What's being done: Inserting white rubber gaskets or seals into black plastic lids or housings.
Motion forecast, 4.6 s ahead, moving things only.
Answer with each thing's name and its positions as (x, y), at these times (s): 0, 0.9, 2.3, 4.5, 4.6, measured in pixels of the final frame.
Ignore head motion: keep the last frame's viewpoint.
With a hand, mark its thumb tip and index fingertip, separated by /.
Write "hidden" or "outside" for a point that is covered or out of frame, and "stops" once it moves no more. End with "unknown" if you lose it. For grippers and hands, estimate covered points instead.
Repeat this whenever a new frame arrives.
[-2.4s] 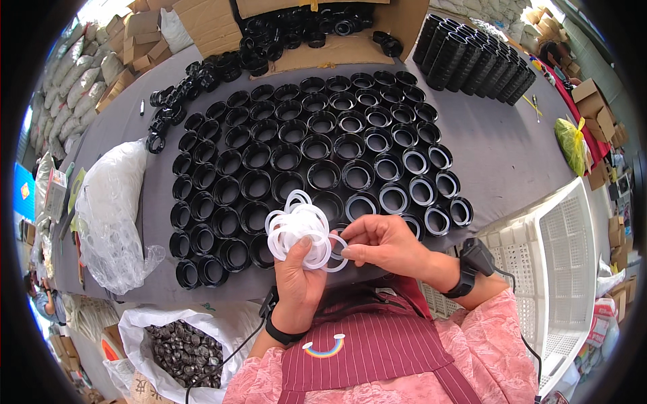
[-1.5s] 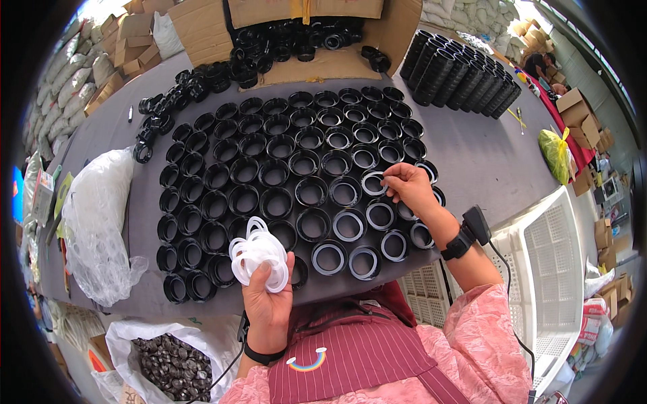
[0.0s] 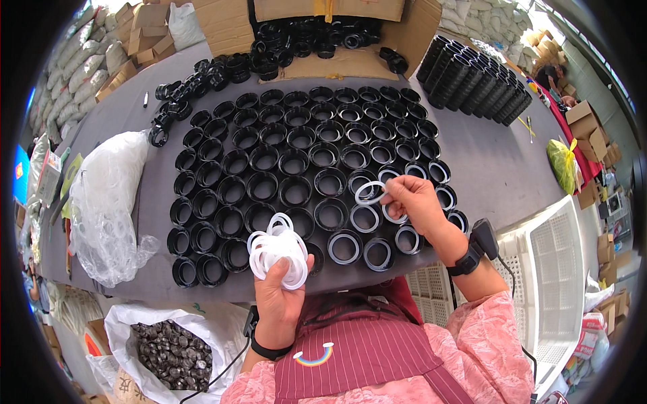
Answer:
bunch of white gaskets: (277, 254) (272, 250) (258, 278) (242, 308) (240, 306)
white ring gasket: hidden hidden (348, 204) (330, 214) (330, 214)
left hand: (287, 261)/(271, 238) (281, 258)/(265, 236) (269, 290)/(251, 261) (252, 319)/(228, 294) (249, 318)/(228, 292)
right hand: (386, 186)/(385, 192) (374, 178)/(371, 176) (365, 194)/(362, 195) (319, 249)/(318, 251) (318, 250)/(319, 250)

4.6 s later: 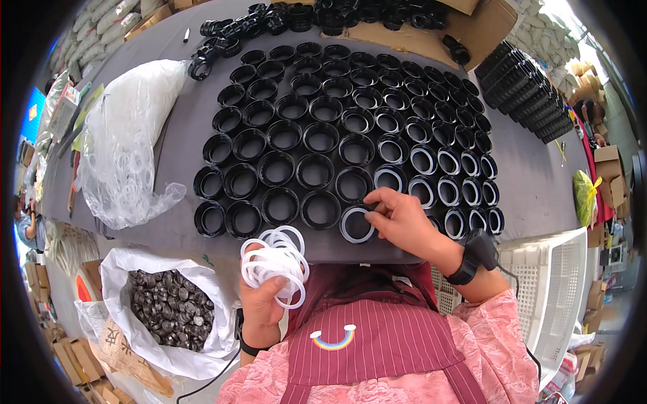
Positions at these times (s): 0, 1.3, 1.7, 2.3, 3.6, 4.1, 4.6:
bunch of white gaskets: (274, 265) (298, 258) (299, 257) (351, 255) (335, 243) (368, 244) (356, 243)
white ring gasket: hidden hidden hidden (358, 225) (386, 148) (400, 152) (400, 152)
left hand: (285, 280)/(260, 246) (310, 274)/(288, 238) (310, 273)/(290, 236) (358, 272)/(349, 231) (344, 260)/(326, 220) (378, 259)/(371, 216) (360, 257)/(347, 217)
right hand: (370, 215)/(369, 215) (369, 179)/(364, 177) (370, 180)/(363, 176) (364, 215)/(358, 210) (401, 146)/(398, 144) (395, 163)/(391, 156) (377, 211)/(371, 201)

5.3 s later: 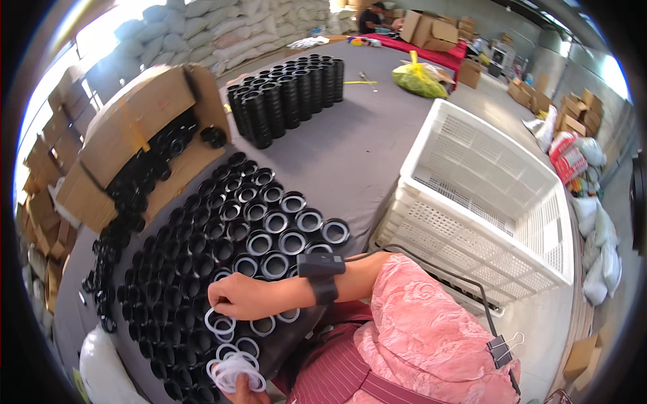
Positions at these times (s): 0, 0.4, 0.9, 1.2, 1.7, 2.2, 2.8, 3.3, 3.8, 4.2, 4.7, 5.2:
bunch of white gaskets: (236, 372) (235, 373) (236, 376) (240, 381) (240, 382) (248, 373) (251, 351) (258, 339) (262, 329) (267, 317) (246, 334) (243, 336)
white ring gasket: (219, 321) (223, 290) (220, 286) (214, 286) (209, 298) (205, 302) stops
white ring gasket: hidden hidden hidden hidden hidden (229, 351) (272, 193) stops
white ring gasket: hidden hidden hidden hidden hidden hidden hidden hidden hidden (263, 293) (264, 214) (259, 206)
left hand: (246, 378)/(218, 360) (242, 376)/(227, 367) (247, 388)/(218, 373) (252, 385)/(223, 376) (251, 387)/(223, 376) (259, 380)/(229, 364) (263, 355)/(231, 341) (270, 342)/(239, 328) (274, 337)/(243, 315) (278, 323)/(249, 303) (259, 336)/(232, 319) (255, 337)/(229, 323)
right hand: (222, 307)/(221, 304) (226, 280)/(225, 279) (222, 277)/(217, 274) (216, 274)/(218, 274) (209, 287)/(211, 286) (226, 339)/(228, 336) (276, 183)/(273, 184) (281, 181)/(278, 180) (273, 188)/(273, 186) (267, 287)/(267, 290) (263, 202)/(263, 204) (267, 196)/(264, 196)

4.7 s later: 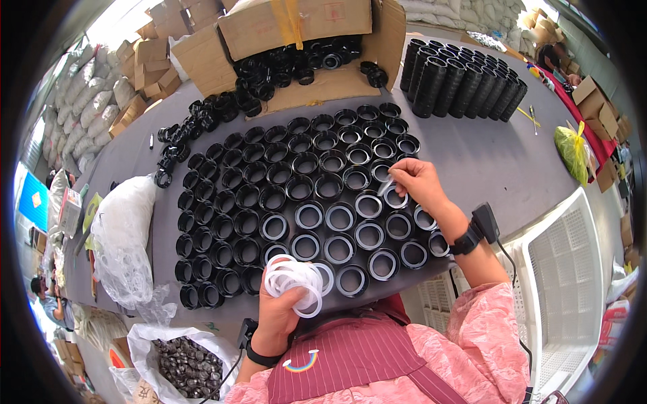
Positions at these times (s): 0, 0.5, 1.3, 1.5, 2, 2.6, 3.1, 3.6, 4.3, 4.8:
bunch of white gaskets: (294, 284) (290, 283) (302, 273) (290, 279) (286, 279) (287, 280) (310, 270) (326, 249) (281, 281) (269, 266)
white ring gasket: (387, 186) (383, 172) stops
white ring gasket: hidden hidden (346, 253) (366, 200) (359, 176) stops
white ring gasket: hidden hidden hidden hidden hidden hidden hidden (349, 251) (354, 182) (334, 188)
left hand: (306, 294)/(291, 261) (301, 292)/(284, 262) (313, 282)/(296, 252) (299, 284)/(281, 259) (295, 285)/(279, 259) (296, 286)/(279, 259) (320, 278)/(302, 245) (333, 252)/(315, 229) (285, 282)/(273, 261) (275, 269)/(262, 248)
right hand: (393, 174)/(390, 175) (395, 167)/(392, 165) (357, 240)/(356, 245) (378, 194)/(376, 196) (367, 170)/(366, 168) (368, 173)/(368, 170) (328, 246)/(327, 243) (357, 246)/(355, 233) (364, 182)/(363, 184) (343, 179)/(344, 174)

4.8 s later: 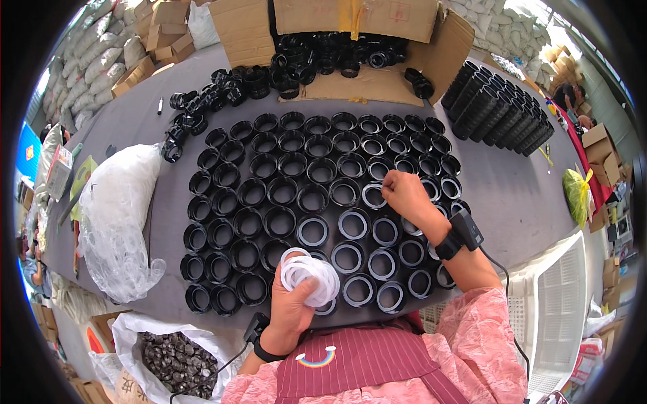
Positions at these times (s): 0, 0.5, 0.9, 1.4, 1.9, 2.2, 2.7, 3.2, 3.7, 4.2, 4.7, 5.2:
bunch of white gaskets: (309, 278) (316, 275) (351, 290) (355, 283) (355, 275) (368, 270) (373, 279) (357, 272) (350, 267) (348, 267) (349, 267) (360, 264)
white ring gasket: hidden hidden (351, 256) (456, 178) (444, 168) (450, 165) stops
white ring gasket: hidden hidden hidden hidden hidden hidden (392, 268) (434, 185) (438, 160) (430, 164) (427, 167) (432, 166)
left hand: (317, 283)/(301, 256) (323, 282)/(311, 251) (358, 294)/(350, 259) (362, 288)/(354, 256) (363, 278)/(352, 249) (376, 276)/(365, 241) (377, 290)/(364, 243) (363, 278)/(355, 243) (359, 270)/(342, 238) (356, 270)/(338, 239) (358, 273)/(340, 237) (362, 260)/(354, 236)
right hand: (387, 189)/(388, 184) (375, 202)/(378, 199) (361, 246)/(359, 246) (465, 175)/(464, 173) (456, 169)/(453, 167) (459, 166)/(459, 164) (396, 264)/(384, 260) (444, 183)/(440, 183) (448, 161)/(446, 162) (438, 163)/(436, 161) (437, 166)/(440, 163) (376, 260)/(378, 243)

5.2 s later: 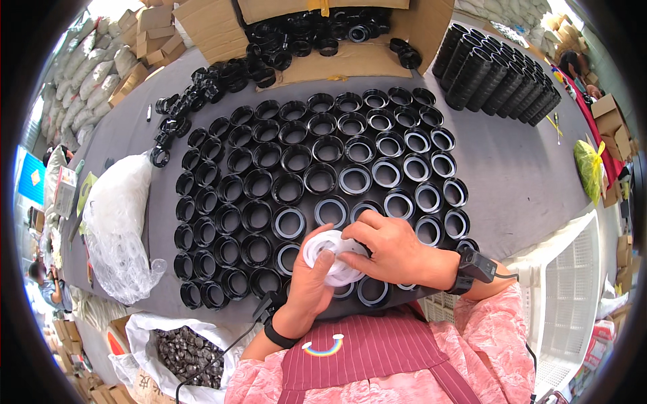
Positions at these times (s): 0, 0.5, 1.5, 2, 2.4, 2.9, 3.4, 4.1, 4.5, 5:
bunch of white gaskets: (334, 257) (341, 262) (327, 268) (324, 265) (324, 264) (322, 266) (330, 261) (317, 269) stops
white ring gasket: hidden hidden (400, 150) (389, 145) (387, 143) (387, 148) (383, 145) hidden hidden hidden
white ring gasket: hidden hidden hidden hidden hidden hidden (332, 246) (374, 156) (365, 151) (360, 151)
left hand: (332, 253)/(328, 226) (358, 277)/(344, 231) (336, 277)/(322, 237) (333, 274)/(318, 234) (332, 274)/(317, 233) (331, 276)/(316, 235) (340, 271)/(323, 229) (324, 277)/(310, 238) (321, 274)/(305, 235) (320, 276)/(304, 237)
right hand: (349, 253)/(349, 234) (355, 253)/(352, 244) (411, 148)/(410, 144) (400, 138)/(398, 136) (400, 138)/(398, 137) (399, 141)/(398, 140) (347, 235)/(349, 233) (387, 152)/(384, 153) (377, 143)/(376, 142) (371, 149)/(370, 146)

